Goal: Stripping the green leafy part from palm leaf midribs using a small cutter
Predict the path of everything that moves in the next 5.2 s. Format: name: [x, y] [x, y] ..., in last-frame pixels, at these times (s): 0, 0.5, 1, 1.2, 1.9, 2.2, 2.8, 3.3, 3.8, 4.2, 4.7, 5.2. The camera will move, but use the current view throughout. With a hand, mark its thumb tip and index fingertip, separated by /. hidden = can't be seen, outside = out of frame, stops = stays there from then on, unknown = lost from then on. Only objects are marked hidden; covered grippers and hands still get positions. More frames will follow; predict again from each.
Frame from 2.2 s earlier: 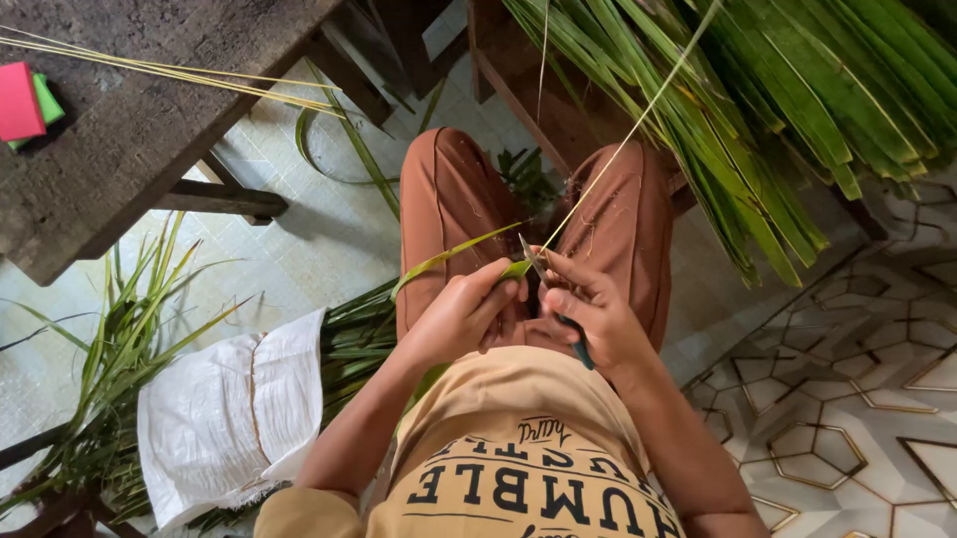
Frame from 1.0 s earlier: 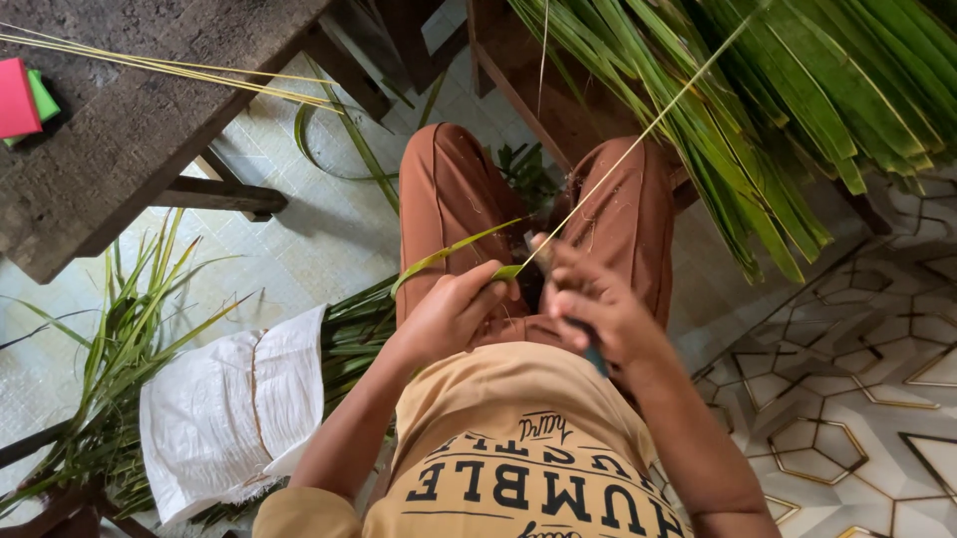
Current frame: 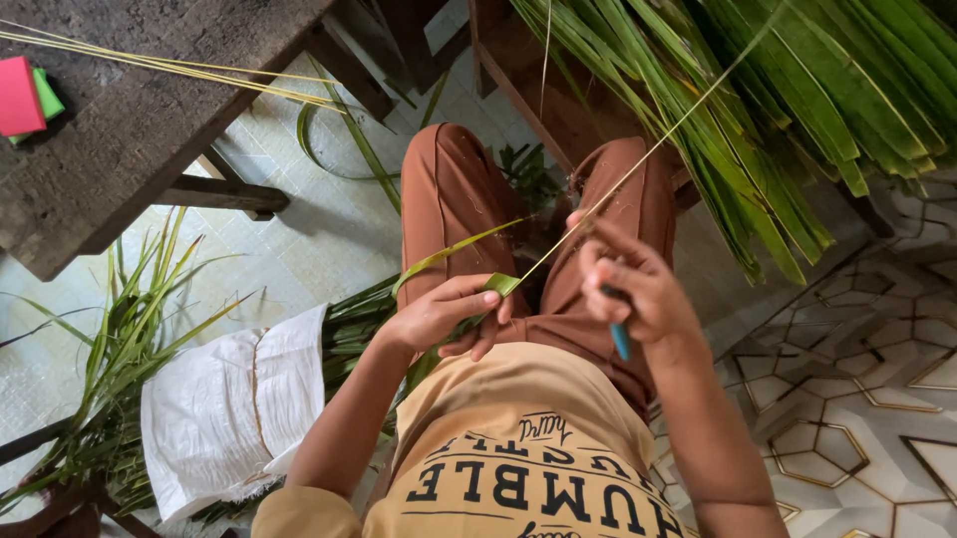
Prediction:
small knife with blue handle: [603, 288] [591, 305] [557, 314] [600, 291] [630, 277] [622, 277] [585, 307] [569, 305] [584, 306] [607, 283] [618, 280] [621, 281]
left hand: [492, 292]/[500, 314] [502, 297]/[502, 308] [491, 285]/[503, 270] [487, 286]/[503, 270] [487, 291]/[501, 286] [492, 291]/[499, 297] [506, 286]/[517, 306] [502, 288]/[515, 309] [505, 285]/[513, 272] [492, 288]/[509, 267] [479, 291]/[499, 264] [485, 291]/[500, 270]
right hand: [594, 265]/[580, 209] [576, 282]/[559, 231] [554, 299]/[541, 249] [591, 262]/[581, 210] [627, 259]/[611, 190] [617, 255]/[610, 186] [575, 289]/[564, 233] [567, 306]/[553, 253] [567, 287]/[559, 225] [602, 256]/[594, 198] [613, 248]/[614, 189] [613, 250]/[609, 190]

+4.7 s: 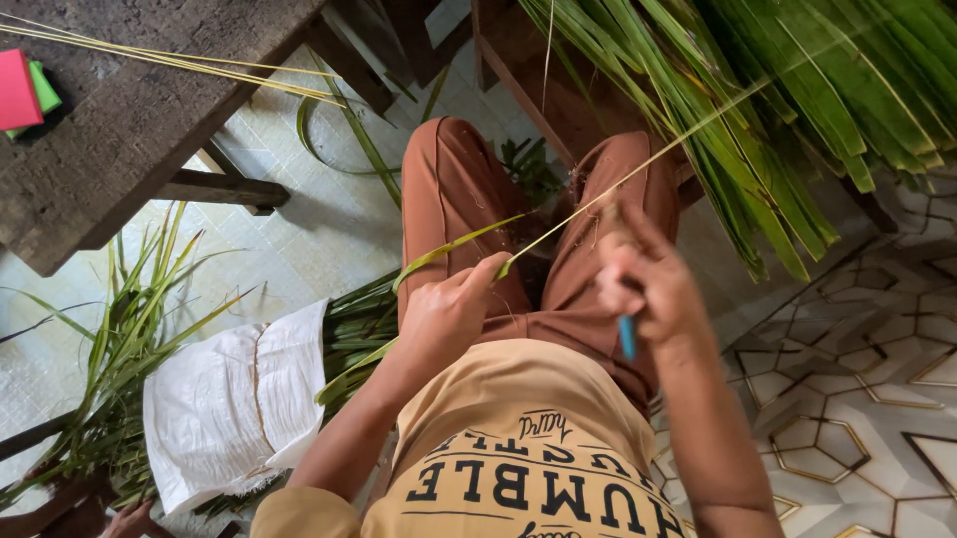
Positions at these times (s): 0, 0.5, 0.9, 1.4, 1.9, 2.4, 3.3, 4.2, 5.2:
small knife with blue handle: [622, 279] [625, 281] [573, 303] [592, 302] [608, 288] [621, 276] [558, 290] [575, 286] [605, 229]
palm leaflet with long pale midrib: [583, 209] [582, 212] [585, 215] [581, 211] [582, 216] [581, 215] [605, 190] [610, 190] [584, 176]
left hand: [482, 289]/[503, 262] [488, 289]/[504, 268] [500, 292]/[516, 270] [504, 288]/[512, 297] [498, 289]/[511, 304] [502, 288]/[512, 303] [532, 261]/[537, 265] [539, 275]/[557, 243] [510, 271]/[532, 228]
right hand: [617, 247]/[619, 188] [618, 249]/[614, 189] [567, 289]/[553, 236] [583, 280]/[581, 223] [598, 268]/[590, 204] [616, 243]/[610, 180] [551, 280]/[537, 253] [570, 278]/[562, 236] [595, 213]/[601, 162]

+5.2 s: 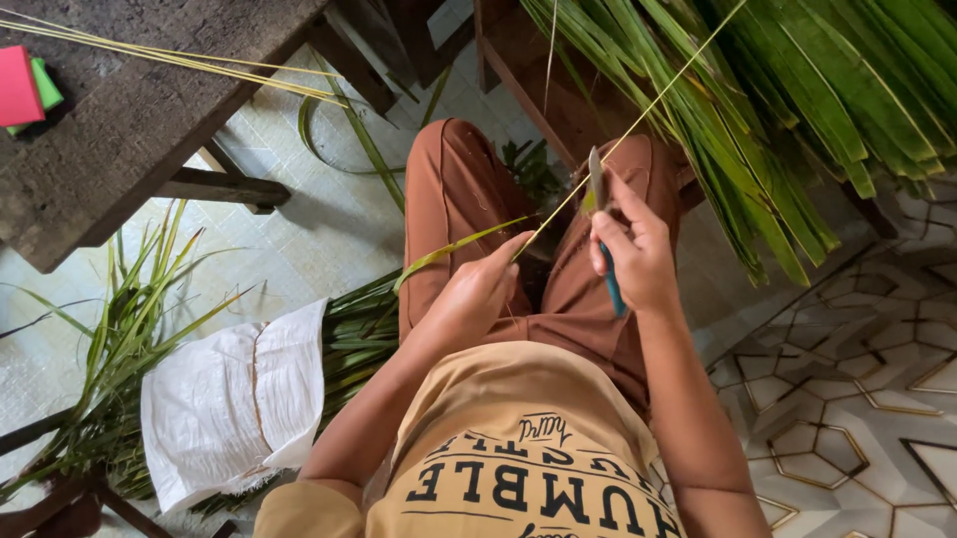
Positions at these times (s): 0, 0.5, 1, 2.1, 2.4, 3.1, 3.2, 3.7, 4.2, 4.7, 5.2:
small knife with blue handle: [606, 233] [562, 279] [591, 262] [585, 272] [574, 285] [571, 291] [555, 301] [566, 296] [608, 279] [563, 301] [601, 289]
palm leaflet with long pale midrib: [585, 181] [586, 179] [583, 192] [580, 190] [575, 187] [580, 191] [583, 193] [587, 206] [588, 212] [587, 199] [580, 205]
left hand: [510, 274]/[532, 232] [524, 267]/[537, 249] [510, 281]/[528, 263] [516, 280]/[536, 272] [501, 272]/[524, 268] [509, 275]/[525, 285] [512, 279]/[525, 286] [518, 287]/[521, 290] [495, 291]/[504, 277] [502, 279]/[516, 256] [506, 284]/[521, 276]
right hand: [595, 217]/[601, 167] [552, 264]/[548, 219] [585, 240]/[574, 196] [578, 248]/[576, 197] [560, 263]/[555, 216] [559, 277]/[553, 228] [548, 292]/[543, 246] [555, 285]/[554, 231] [602, 250]/[593, 198] [556, 284]/[545, 237] [586, 261]/[583, 203]

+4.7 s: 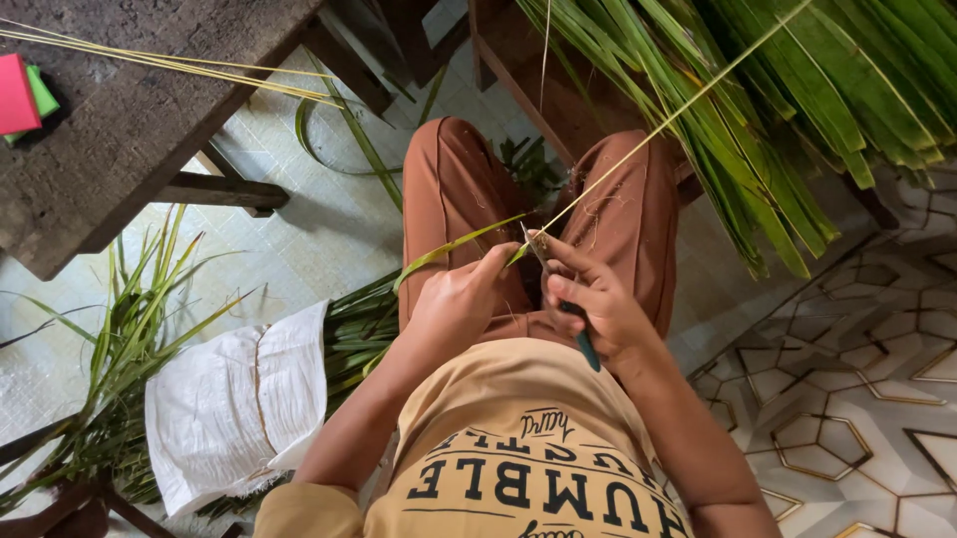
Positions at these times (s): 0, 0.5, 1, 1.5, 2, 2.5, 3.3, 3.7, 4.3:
small knife with blue handle: [561, 297] [598, 285] [605, 274] [578, 295] [562, 303] [608, 277] [634, 271] [575, 307] [558, 311]
palm leaflet with long pale midrib: [583, 194] [576, 201] [584, 211] [582, 210] [578, 199] [586, 213] stops
left hand: [499, 276]/[513, 253] [503, 281]/[518, 273] [504, 281]/[510, 292] [510, 273]/[521, 283] [510, 287]/[524, 278] [510, 289]/[519, 275] [500, 287]/[510, 274] [499, 280]/[509, 263] [500, 279]/[507, 264]
right hand: [554, 280]/[542, 233] [583, 257]/[580, 199] [601, 245]/[597, 195] [571, 278]/[563, 228] [550, 290]/[544, 246] [604, 246]/[594, 190] [627, 245]/[618, 179] [568, 288]/[553, 238] [550, 300]/[533, 249]

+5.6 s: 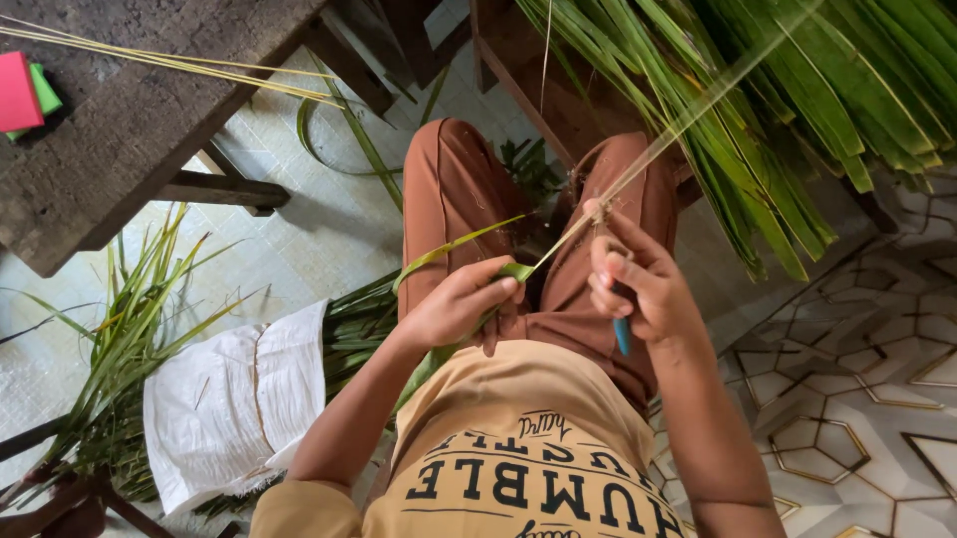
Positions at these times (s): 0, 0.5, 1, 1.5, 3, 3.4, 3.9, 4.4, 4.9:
small knife with blue handle: [612, 279] [575, 309] [583, 305] [601, 286] [559, 309] [609, 292] [615, 291] [601, 298] [568, 315]
left hand: [506, 280]/[516, 297] [505, 279]/[506, 298] [515, 289]/[525, 296] [504, 292]/[519, 292] [495, 283]/[518, 244] [490, 286]/[508, 254] [491, 295]/[518, 267] [496, 298]/[525, 273] [504, 289]/[525, 286]
right hand: [607, 258]/[597, 198] [565, 297]/[547, 247] [571, 286]/[558, 226] [592, 261]/[585, 210] [551, 296]/[542, 242] [598, 258]/[598, 195] [607, 257]/[607, 198] [586, 270]/[578, 213] [558, 300]/[546, 246]

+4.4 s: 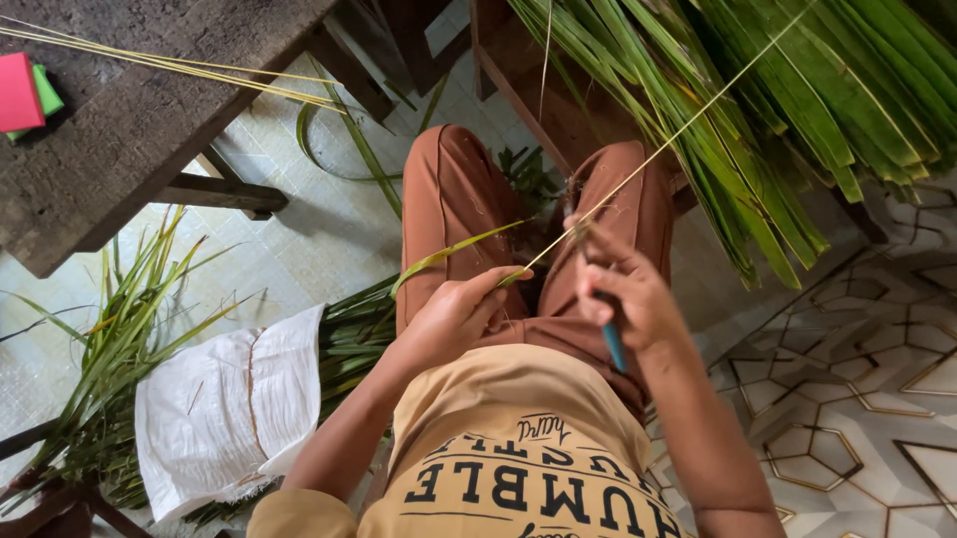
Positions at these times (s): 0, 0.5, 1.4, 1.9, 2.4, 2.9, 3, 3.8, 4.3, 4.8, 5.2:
small knife with blue handle: [601, 297] [568, 314] [571, 315] [569, 317] [617, 293] [600, 297] [617, 279] [588, 276] [560, 300] stops
palm leaflet with long pale midrib: [588, 215] [576, 208] [581, 212] [589, 218] [584, 214] [582, 210] [582, 209] [561, 168] [570, 176] [593, 190] [603, 195]
left hand: [496, 296]/[525, 272] [504, 288]/[525, 284] [500, 288]/[518, 301] [507, 291]/[527, 266] [493, 294]/[514, 262] [479, 283]/[507, 239] [481, 283]/[504, 241] [490, 273]/[501, 261] [510, 261]/[520, 257] [524, 264]/[530, 274] [527, 257]/[534, 275]
right hand: [587, 269]/[578, 212] [558, 299]/[546, 245] [565, 306]/[544, 252] [553, 300]/[541, 242] [608, 258]/[607, 202] [589, 262]/[587, 206] [615, 247]/[615, 188] [582, 254]/[577, 203] [548, 282]/[547, 230] [539, 291]/[527, 246] [544, 291]/[531, 252]

